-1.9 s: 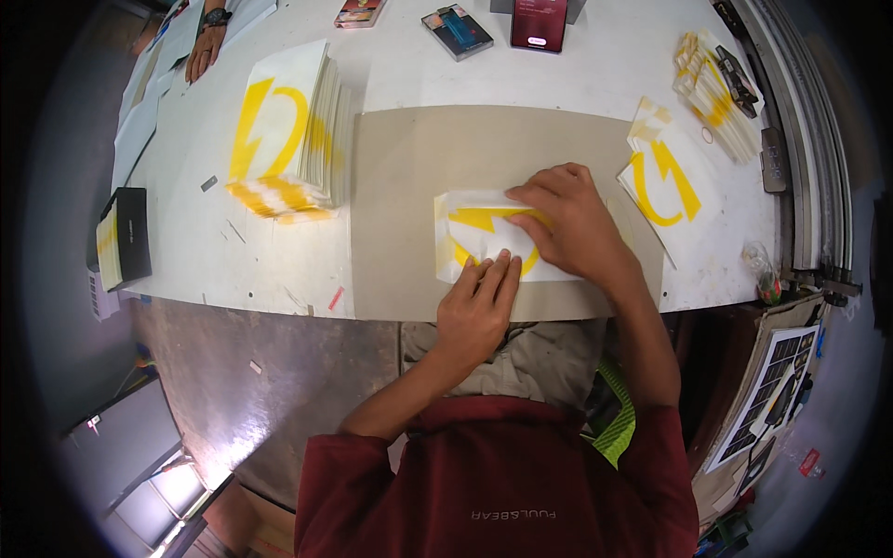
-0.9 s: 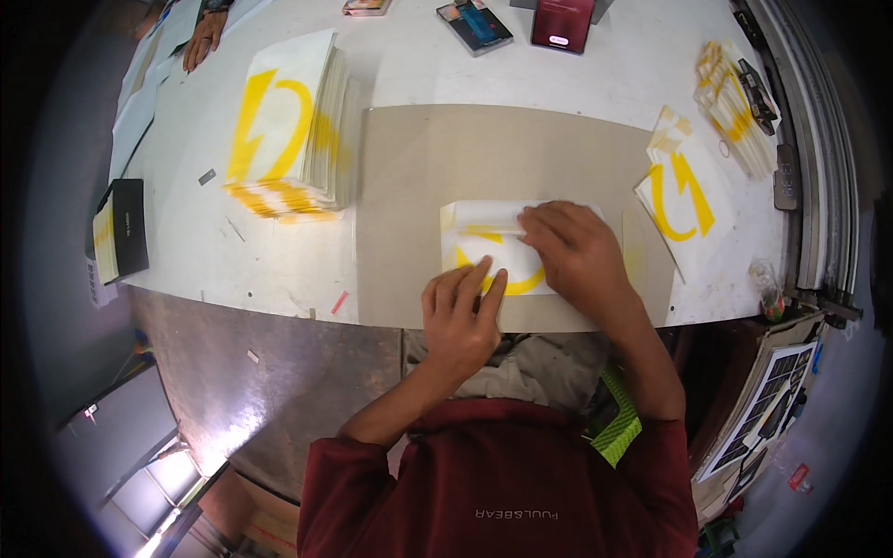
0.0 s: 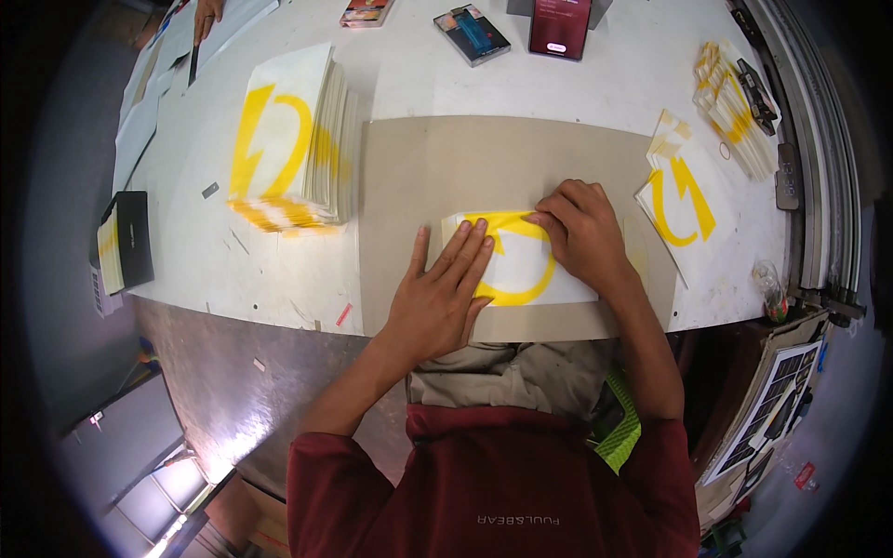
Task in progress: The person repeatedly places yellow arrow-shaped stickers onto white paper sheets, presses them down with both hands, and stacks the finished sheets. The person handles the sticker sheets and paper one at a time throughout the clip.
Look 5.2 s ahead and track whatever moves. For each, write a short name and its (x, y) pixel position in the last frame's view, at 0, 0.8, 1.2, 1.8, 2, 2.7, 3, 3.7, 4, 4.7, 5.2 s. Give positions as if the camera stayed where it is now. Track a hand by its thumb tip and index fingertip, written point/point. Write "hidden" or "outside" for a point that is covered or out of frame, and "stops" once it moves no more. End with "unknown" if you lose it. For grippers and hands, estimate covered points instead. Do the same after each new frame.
left hand: (482, 301)/(487, 240) (487, 298)/(456, 232) (488, 299)/(473, 228) (486, 298)/(472, 227) (486, 297)/(467, 224) (484, 299)/(466, 219) (487, 298)/(455, 211) (489, 298)/(475, 233) (488, 299)/(472, 231) (477, 296)/(463, 226) (478, 293)/(462, 224)
right hand: (534, 217)/(544, 213) (496, 241)/(488, 230) (501, 265)/(492, 246) (498, 270)/(491, 249) (499, 270)/(492, 250) (568, 254)/(587, 235) (494, 248)/(502, 226) (485, 217)/(495, 217) (485, 219)/(494, 216) (496, 285)/(530, 213) (481, 330)/(516, 262)

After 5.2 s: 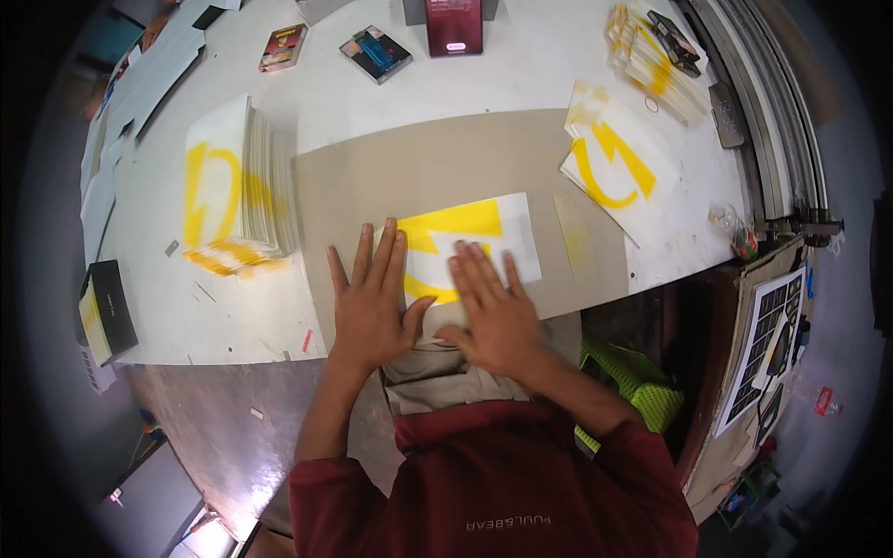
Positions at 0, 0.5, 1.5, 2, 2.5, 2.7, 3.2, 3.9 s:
white paper bag with yellow logo: (463, 248) (468, 239) (463, 242) (462, 235) (478, 242) (474, 241) (457, 240) (452, 227)
translucent yellowish creasing tool: (572, 236) (571, 232) (554, 194) (596, 247) (490, 301) (496, 233) (480, 340) (471, 286)
left hand: (428, 298)/(397, 236) (435, 294)/(396, 237) (438, 294)/(398, 235) (454, 299)/(423, 248) (469, 216)/(470, 196) (468, 208)/(470, 195) (454, 264)/(463, 222) (465, 295)/(472, 234)
right hand: (438, 333)/(458, 261) (576, 257)/(603, 248) (531, 224)/(536, 213) (596, 263)/(608, 247) (501, 306)/(486, 291) (494, 273)/(483, 251) (518, 347)/(501, 339) (502, 286)/(485, 270)

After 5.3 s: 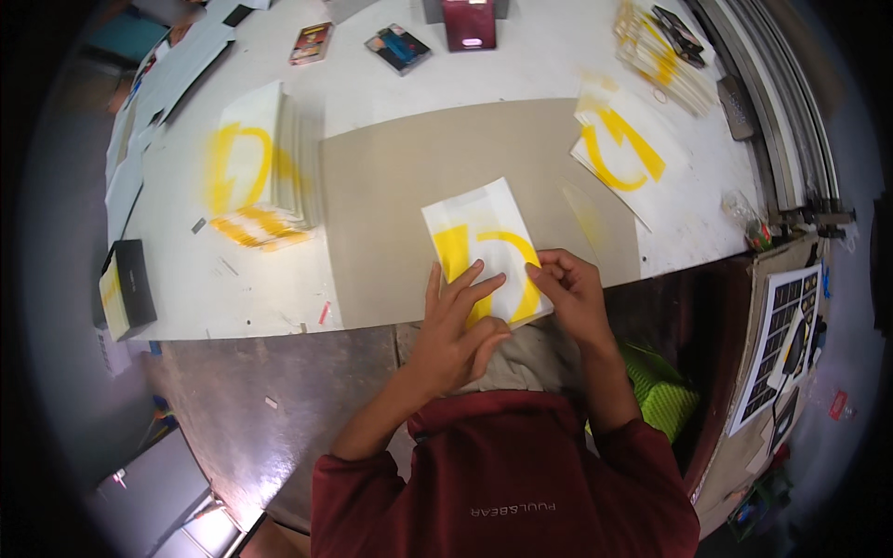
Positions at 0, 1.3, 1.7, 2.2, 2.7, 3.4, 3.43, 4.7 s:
white paper bag with yellow logo: (487, 255) (247, 151) stops
white paper bag with yellow logo: (629, 155) (633, 153) (617, 161) (641, 170) (698, 182) (451, 262) (455, 262) (500, 266)
white paper bag with yellow logo: hidden hidden (572, 183) (626, 152) stops
left hand: (499, 330)/(501, 312) (264, 210)/(248, 185) (442, 223)/(447, 205) (493, 235)/(489, 214) (528, 142)/(505, 126) (371, 246)/(405, 242) (374, 245)/(409, 240) (435, 254)/(449, 236)
right hand: (533, 266)/(530, 257) (631, 205)/(637, 181) (626, 221)/(623, 219) (655, 199)/(657, 204) (680, 258)/(692, 257) (579, 216)/(587, 184) (573, 221)/(578, 193) (574, 240)/(543, 228)

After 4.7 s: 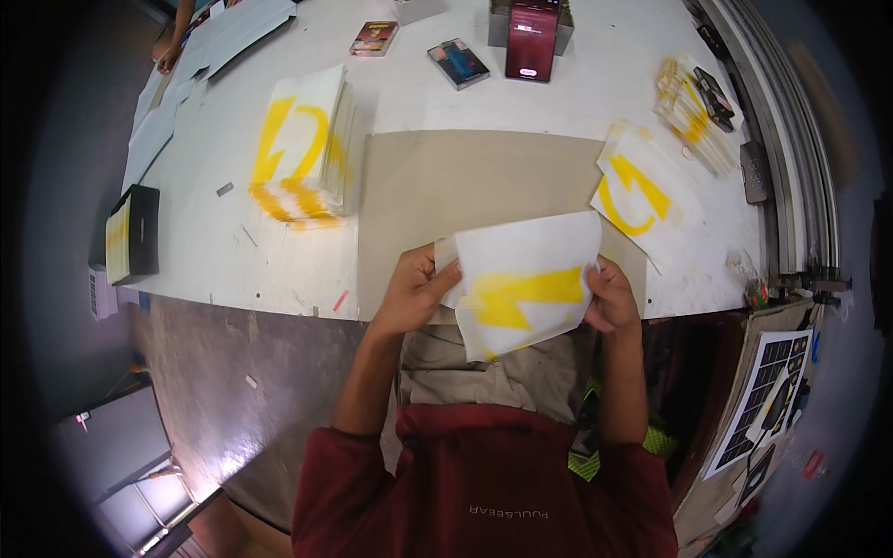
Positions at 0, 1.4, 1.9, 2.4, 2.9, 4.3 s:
white paper bag with yellow logo: (523, 285) (521, 234) (507, 245) (510, 250) (514, 236) (514, 216)
left hand: (462, 265)/(476, 250) (480, 251)/(474, 193) (474, 298)/(477, 253) (476, 308)/(483, 287) (466, 282)/(474, 268) (468, 236)/(454, 226)
right hand: (590, 272)/(563, 257) (560, 273)/(564, 247) (553, 271)/(545, 262) (562, 301)/(533, 248) (564, 262)/(549, 223) (552, 247)/(558, 241)

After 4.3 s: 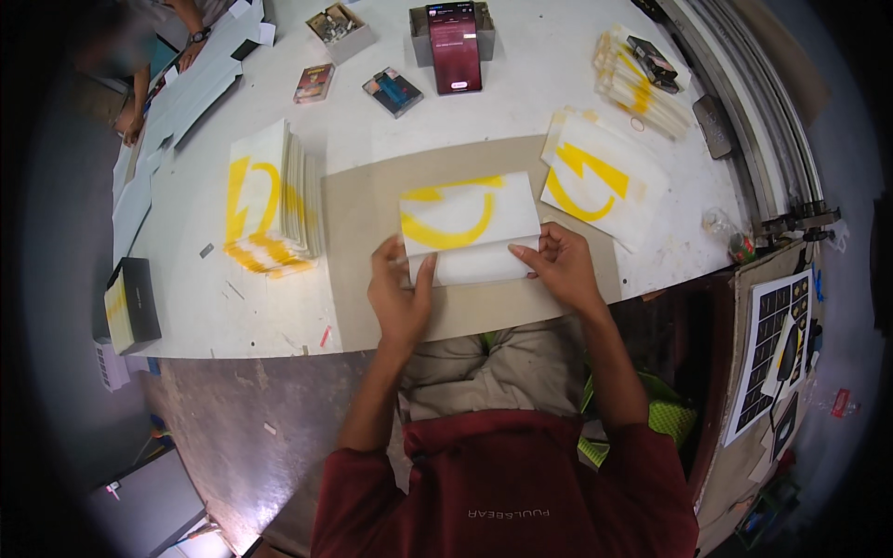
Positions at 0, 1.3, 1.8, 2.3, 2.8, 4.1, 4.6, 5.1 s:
white paper bag with yellow logo: (470, 227) (462, 242) (472, 250) (467, 246) (467, 242) (455, 237) stops
left hand: (428, 255)/(414, 249) (460, 332)/(437, 284) (502, 329)/(491, 290) (477, 301)/(479, 266) (455, 303)/(449, 211) (466, 281)/(459, 245) (480, 264)/(462, 197) unknown
right hand: (515, 249)/(521, 242) (489, 324)/(485, 293) (546, 262)/(560, 223) (510, 281)/(513, 252) (509, 291)/(507, 209) (486, 310)/(494, 270) (487, 319)/(495, 275) unknown

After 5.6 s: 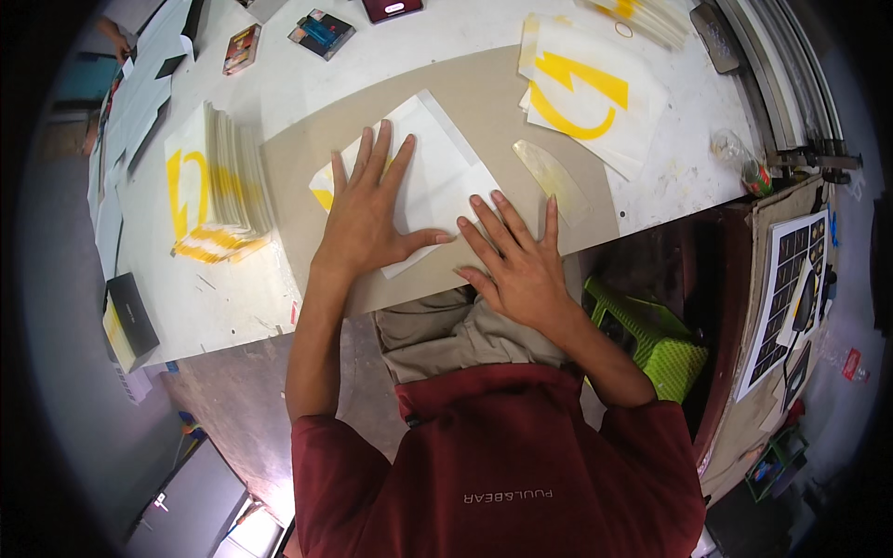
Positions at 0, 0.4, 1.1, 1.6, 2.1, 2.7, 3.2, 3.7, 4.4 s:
white paper bag with yellow logo: (407, 181) (407, 183) (410, 184) (415, 183) (409, 178) (432, 237) (452, 320) (412, 189) (424, 201)
left hand: (444, 241)/(408, 138) (438, 247)/(406, 139) (393, 278)/(370, 152) (397, 278)/(373, 151) (431, 241)/(382, 190) (438, 315)/(430, 271) (385, 307)/(385, 291) (365, 200)/(326, 167) (419, 258)/(413, 232)
right hand: (461, 272)/(463, 223) (463, 272)/(464, 224) (485, 238)/(485, 209) (521, 195)/(553, 161) (462, 278)/(465, 227) (503, 285)/(489, 263) (522, 275)/(529, 216) (495, 194)/(511, 137) (467, 254)/(459, 223)

